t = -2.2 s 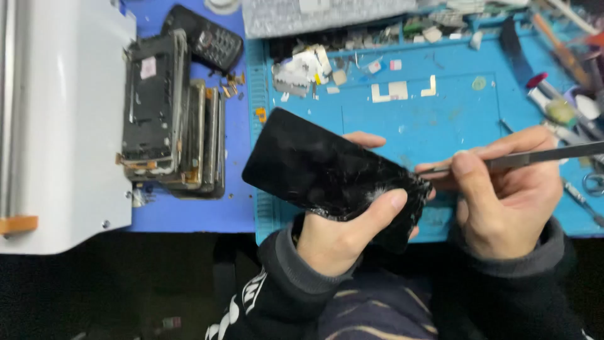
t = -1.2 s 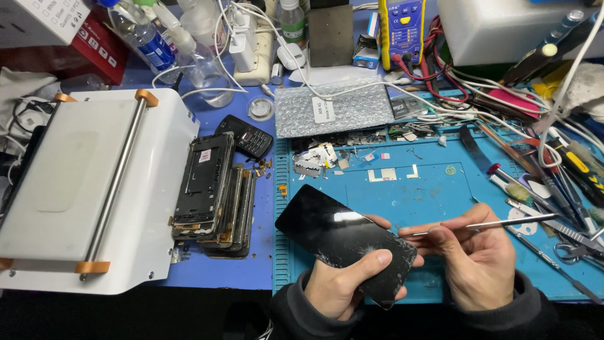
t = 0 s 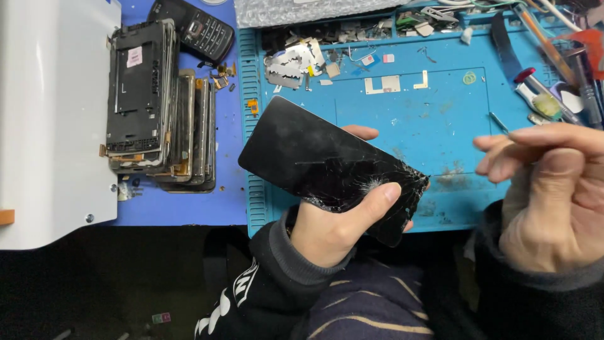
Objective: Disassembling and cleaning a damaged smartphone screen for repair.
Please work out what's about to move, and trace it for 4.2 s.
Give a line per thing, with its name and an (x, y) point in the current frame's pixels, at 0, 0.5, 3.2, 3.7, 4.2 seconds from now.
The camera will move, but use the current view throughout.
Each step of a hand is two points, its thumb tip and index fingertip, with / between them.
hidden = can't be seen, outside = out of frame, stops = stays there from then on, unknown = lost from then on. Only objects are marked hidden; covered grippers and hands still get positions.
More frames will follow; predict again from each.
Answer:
cracked black smartphone screen: (332, 170) (337, 171) (339, 158) (332, 162) (314, 173)
left hand: (393, 194)/(377, 141) (405, 198)/(382, 134) (396, 174)/(368, 118) (389, 178)/(362, 121) (371, 183)/(356, 134)
right hand: (545, 148)/(515, 151) (417, 173)/(424, 161) unknown

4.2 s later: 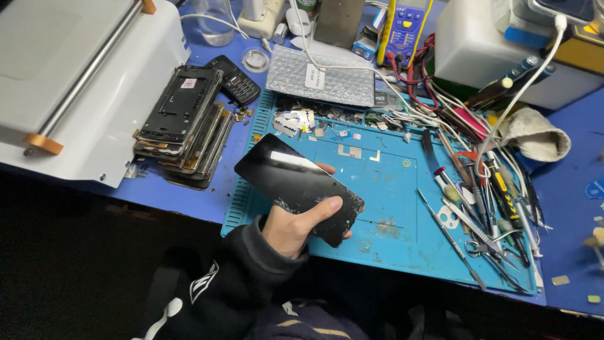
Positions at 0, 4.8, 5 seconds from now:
cracked black smartphone screen: (299, 189) (273, 181) (281, 178)
left hand: (338, 203)/(334, 170) (305, 193)/(307, 165) (315, 191)/(317, 159)

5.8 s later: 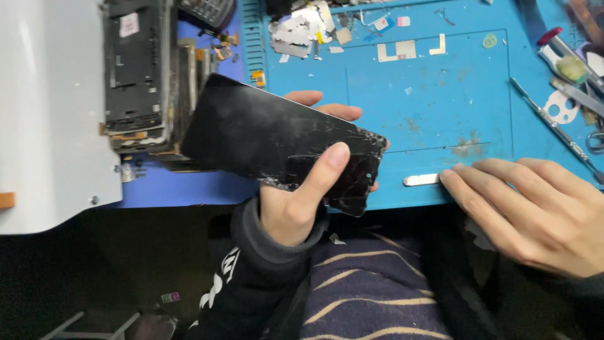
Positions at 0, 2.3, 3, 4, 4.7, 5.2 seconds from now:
cracked black smartphone screen: (283, 144) (270, 126) (267, 126) (273, 123) (273, 126) (275, 129)
metal scalpel: (448, 177) (551, 101) stops
dirty white cloth: hidden (570, 224) (405, 95) (542, 170) (437, 131) (459, 144)
left hand: (340, 152)/(316, 93) (323, 127)/(297, 68) (319, 126)/(290, 71) (309, 115)/(282, 59) (314, 120)/(284, 62) (312, 124)/(282, 66)
right hand: (478, 199)/(452, 164) (573, 210)/(544, 178) (428, 112)/(377, 92) (536, 188)/(474, 171) (442, 137)/(386, 117) (455, 152)/(406, 129)

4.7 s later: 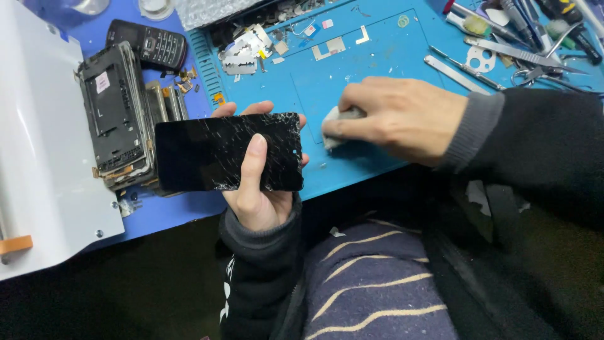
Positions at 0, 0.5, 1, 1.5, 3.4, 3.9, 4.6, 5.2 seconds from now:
cracked black smartphone screen: (229, 153) (231, 155) (236, 159) (233, 158) (244, 157) (240, 154) (262, 135) (270, 132)
metal scalpel: (459, 77) (459, 77) (459, 77) (459, 77) (459, 77) (459, 77) (455, 102) (413, 92)
dirty white cloth: (340, 127) (363, 133) (411, 71) (444, 96) hidden hidden hidden hidden
left hand: (259, 141)/(228, 101) (258, 144)/(227, 105) (265, 147)/(234, 108) (263, 148)/(232, 105) (294, 152)/(263, 108) (295, 151)/(265, 102) (305, 138)/(306, 126) (312, 136)/(315, 122)
right hand: (380, 129)/(327, 124) (401, 139)/(355, 129) (427, 82)/(400, 55) (465, 127)/(435, 101) unknown

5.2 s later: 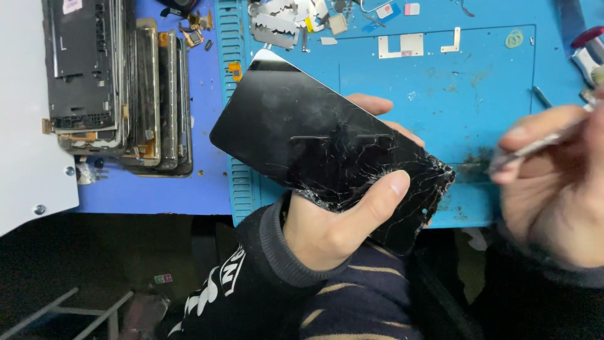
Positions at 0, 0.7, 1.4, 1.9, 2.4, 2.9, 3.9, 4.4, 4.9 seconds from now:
cracked black smartphone screen: (332, 151) (322, 147) (317, 151) (332, 150) (336, 153) (322, 146) (330, 152) (334, 143) (340, 158)
metal scalpel: (547, 147) (521, 129) (519, 128) (521, 132) (512, 143) (523, 135) (529, 134) (560, 125) (564, 145)
left hand: (399, 185)/(408, 162) (393, 180)/(395, 137) (402, 180)/(382, 122) (399, 179)/(381, 118) (392, 176)/(388, 123) (398, 180)/(378, 118) (406, 185)/(383, 124) (415, 182)/(396, 110) (414, 190)/(399, 109)

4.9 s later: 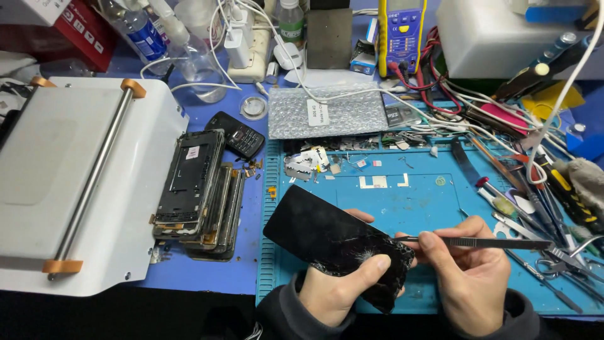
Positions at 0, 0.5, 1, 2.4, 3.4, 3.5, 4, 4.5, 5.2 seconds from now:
metal scalpel: (472, 243) (472, 237) (478, 239) (453, 233) (459, 239) (459, 239) (473, 234) (454, 236) (455, 239)
left hand: (381, 263)/(370, 219) (387, 271)/(379, 229) (393, 276)/(376, 222) (387, 258)/(373, 225) (389, 267)/(381, 225) (389, 268)/(382, 226) (379, 257)/(366, 213) (383, 260)/(369, 220) (385, 266)/(373, 226)
right hand: (431, 236)/(442, 237) (436, 234)/(441, 234) (447, 232)/(452, 232) (428, 223)/(445, 230) (431, 226)/(446, 239) (431, 225)/(447, 238) (453, 227)/(471, 229) (429, 223)/(447, 231) (427, 225)/(449, 234)

